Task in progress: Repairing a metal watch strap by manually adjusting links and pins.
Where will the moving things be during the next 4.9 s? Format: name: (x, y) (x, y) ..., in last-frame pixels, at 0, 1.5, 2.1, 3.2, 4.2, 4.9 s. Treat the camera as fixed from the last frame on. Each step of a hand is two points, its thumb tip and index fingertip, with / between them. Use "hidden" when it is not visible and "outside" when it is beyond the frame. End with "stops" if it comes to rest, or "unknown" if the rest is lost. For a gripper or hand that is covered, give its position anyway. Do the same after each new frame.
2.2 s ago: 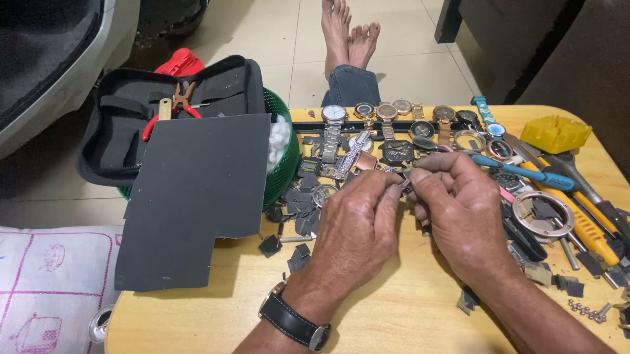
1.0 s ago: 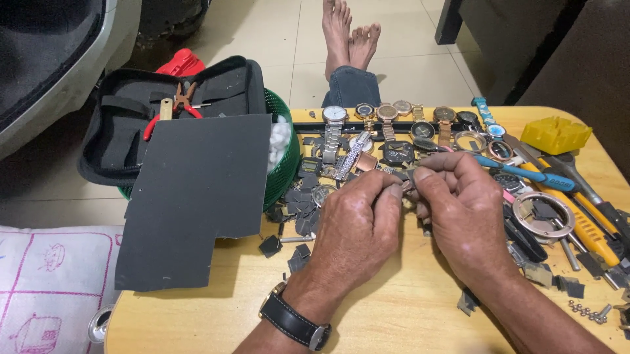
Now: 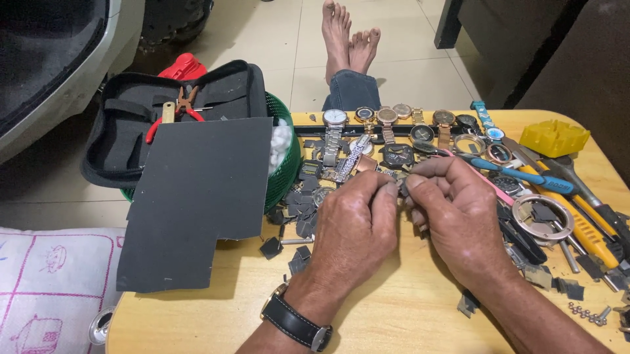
right hand: (415, 186)/(411, 174) (413, 189)/(410, 177) (417, 182)/(417, 169) (411, 185)/(408, 174) (420, 178)/(420, 163) (416, 181)/(417, 167)

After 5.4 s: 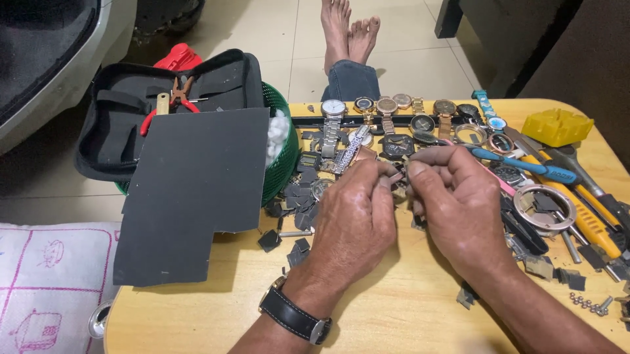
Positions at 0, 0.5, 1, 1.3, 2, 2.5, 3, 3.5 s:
left hand: (380, 183)/(394, 180) (378, 184)/(395, 182) (377, 178)/(391, 180) (381, 185)/(396, 186) (382, 184)/(395, 188) (381, 185)/(394, 193) (382, 182)/(392, 190) (390, 185)/(397, 190)

